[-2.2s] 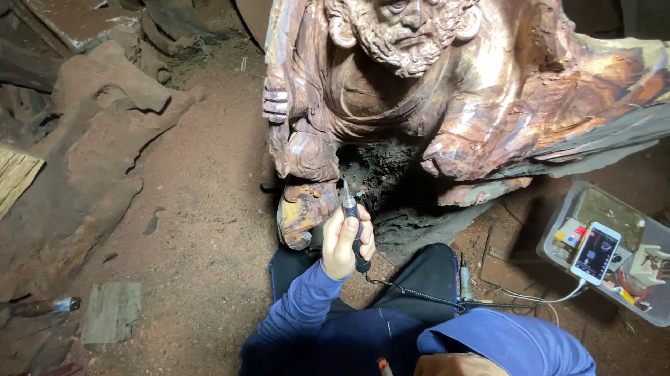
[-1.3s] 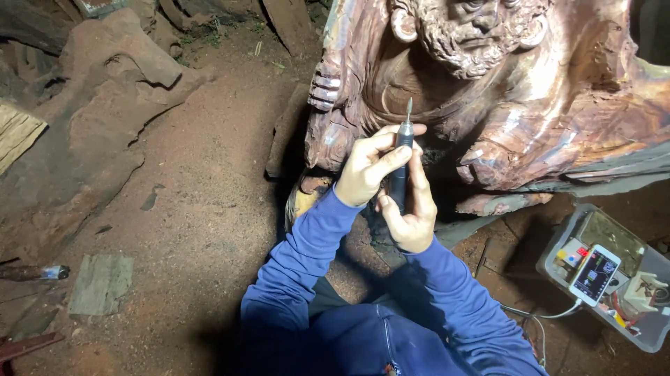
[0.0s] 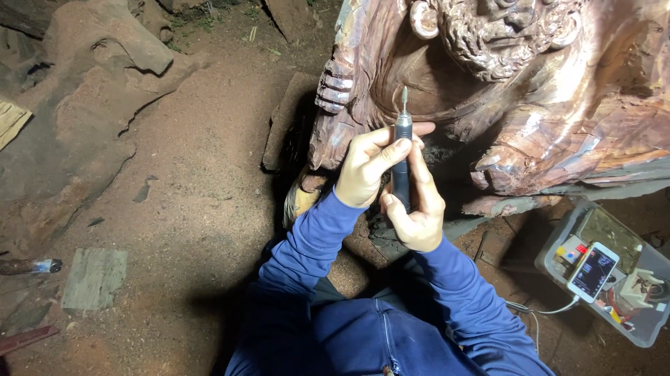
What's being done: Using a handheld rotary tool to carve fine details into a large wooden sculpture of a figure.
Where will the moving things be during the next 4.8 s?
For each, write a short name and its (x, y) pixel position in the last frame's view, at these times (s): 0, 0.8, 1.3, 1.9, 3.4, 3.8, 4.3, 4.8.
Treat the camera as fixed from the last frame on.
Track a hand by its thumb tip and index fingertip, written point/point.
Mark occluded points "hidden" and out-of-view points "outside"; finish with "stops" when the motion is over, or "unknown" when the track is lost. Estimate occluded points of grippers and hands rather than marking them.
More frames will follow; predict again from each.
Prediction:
black handheld rotary carving tool: (401, 157) (407, 155) (411, 154) (414, 157) (417, 155) (413, 152) (416, 154) (421, 152)
left hand: (408, 141)/(423, 145) (412, 136)/(426, 135) (418, 139)/(429, 134) (424, 145)/(434, 140) (431, 142)/(439, 130) (430, 139)/(438, 131) (434, 143)/(441, 135) (437, 142)/(443, 132)
right hand: (395, 191)/(422, 147) (399, 189)/(421, 141) (403, 188)/(427, 142) (401, 188)/(426, 142) (401, 178)/(435, 138) (400, 177)/(431, 136) (400, 178)/(434, 139) (400, 175)/(436, 139)

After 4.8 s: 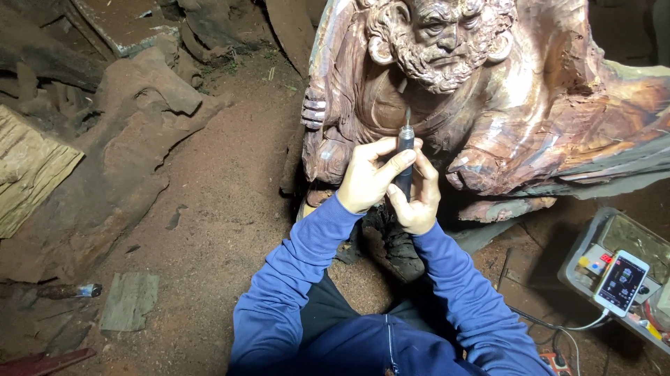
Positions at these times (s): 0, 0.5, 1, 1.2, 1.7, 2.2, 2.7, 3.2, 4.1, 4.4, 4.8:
black handheld rotary carving tool: (405, 163) (398, 162) (398, 161) (404, 160) (390, 157) (395, 157) (398, 155) (398, 146) (398, 158) (396, 162) (406, 168)
left hand: (414, 152)/(419, 143) (407, 148)/(413, 139) (406, 149)/(412, 137) (413, 151)/(417, 139) (395, 139)/(404, 130) (398, 140)/(406, 129) (405, 138)/(413, 133) (408, 129)/(416, 126) (404, 141)/(413, 136) (402, 146)/(411, 143) (414, 156)/(419, 149)
right hand: (392, 186)/(421, 151) (389, 185)/(413, 149) (389, 186)/(413, 148) (390, 184)/(419, 148) (382, 183)/(403, 143) (387, 183)/(405, 141) (389, 183)/(410, 139) (388, 178)/(415, 129) (391, 189)/(412, 143) (390, 190)/(407, 147) (396, 192)/(420, 154)

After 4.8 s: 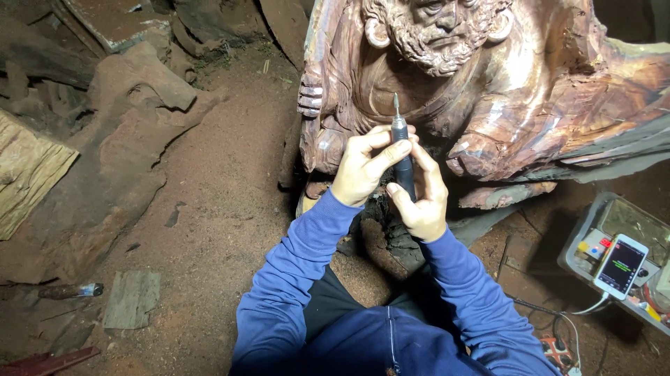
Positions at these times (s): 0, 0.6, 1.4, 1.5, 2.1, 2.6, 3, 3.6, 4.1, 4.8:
black handheld rotary carving tool: (402, 157) (402, 150) (379, 155) (377, 151) (378, 151) (380, 152) (379, 148) (377, 146) (375, 154) (364, 209)
left hand: (409, 144)/(415, 137) (417, 140)/(421, 130) (376, 142)/(394, 144) (374, 135)/(393, 147) (372, 134)/(389, 152) (371, 139)/(388, 147) (373, 136)/(391, 138) (371, 135)/(389, 135) (367, 140)/(386, 148) (369, 169)/(399, 176)
right hand: (392, 182)/(416, 143) (388, 175)/(419, 140) (383, 177)/(385, 139) (383, 173)/(384, 135) (385, 173)/(383, 134) (384, 172)/(383, 138) (381, 164)/(380, 134) (380, 164)/(377, 133) (379, 172)/(375, 140) (359, 232)/(374, 193)

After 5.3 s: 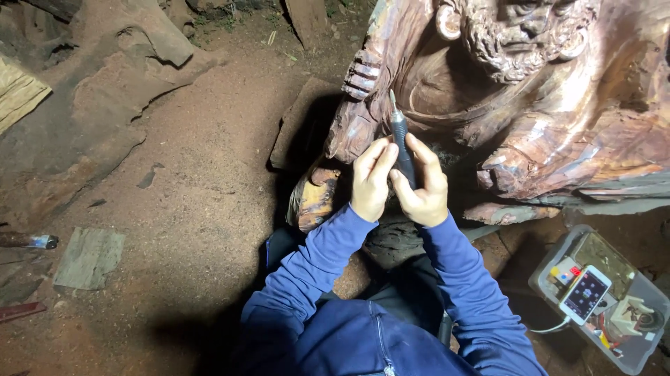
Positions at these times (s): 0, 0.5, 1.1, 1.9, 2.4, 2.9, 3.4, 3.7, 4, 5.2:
black handheld rotary carving tool: (402, 148) (396, 143) (396, 143) (400, 138) (398, 138) (396, 143) (395, 141) (394, 144) (393, 144) (389, 157)
left hand: (394, 147)/(404, 145) (388, 143)/(399, 149) (388, 143)/(400, 146) (393, 142)/(405, 148) (387, 143)/(399, 152) (389, 146)/(400, 153) (389, 144)/(400, 149) (389, 144)/(400, 147) (390, 144)/(399, 146) (385, 155)/(392, 166)
right hand: (396, 169)/(415, 132) (392, 162)/(406, 127) (391, 163)/(405, 129) (395, 164)/(412, 127) (393, 161)/(409, 125) (390, 165)/(406, 131) (390, 163)/(407, 129) (388, 165)/(405, 132) (387, 166)/(405, 134) (377, 190)/(401, 143)

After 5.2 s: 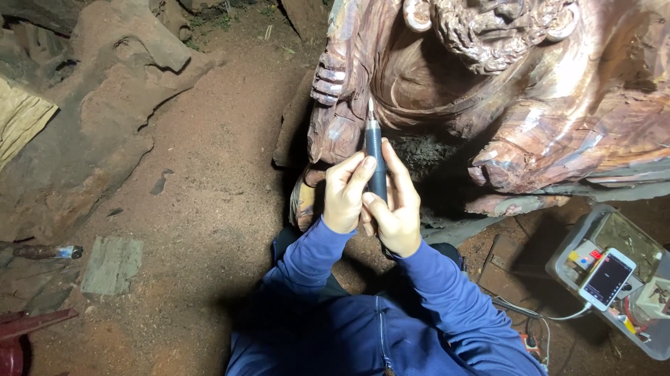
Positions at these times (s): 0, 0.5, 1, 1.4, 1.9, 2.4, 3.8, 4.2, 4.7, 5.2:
black handheld rotary carving tool: (375, 159) (371, 156) (370, 168) (372, 164) (391, 175) (399, 185) (407, 158) stops
left hand: (371, 156)/(380, 167) (366, 154)/(374, 170) (371, 156)/(375, 175) (374, 157)/(380, 176) (382, 162)/(400, 151) (393, 170)/(413, 149) (399, 137)/(425, 138) stops
right hand: (364, 194)/(386, 143) (360, 194)/(380, 145) (361, 199)/(381, 147) (371, 190)/(385, 147) (388, 198)/(401, 160) (405, 212)/(412, 169) (400, 181)/(419, 142) stops

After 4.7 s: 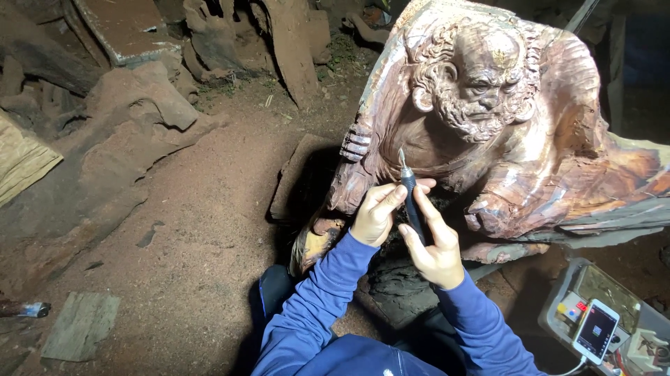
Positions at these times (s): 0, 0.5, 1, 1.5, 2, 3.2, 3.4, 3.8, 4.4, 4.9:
left hand: (406, 185)/(426, 187) (408, 187)/(427, 187) (410, 183)/(427, 191) (420, 188)/(434, 190) (424, 187)/(434, 194) (417, 182)/(434, 181) (429, 186)/(441, 186) (422, 185)/(436, 182) (432, 187)/(441, 184) (430, 185)/(442, 181)
right hand: (405, 224)/(420, 188) (407, 222)/(422, 190) (404, 220)/(420, 188) (405, 219)/(430, 191) (403, 219)/(433, 193) (399, 214)/(419, 187) stops

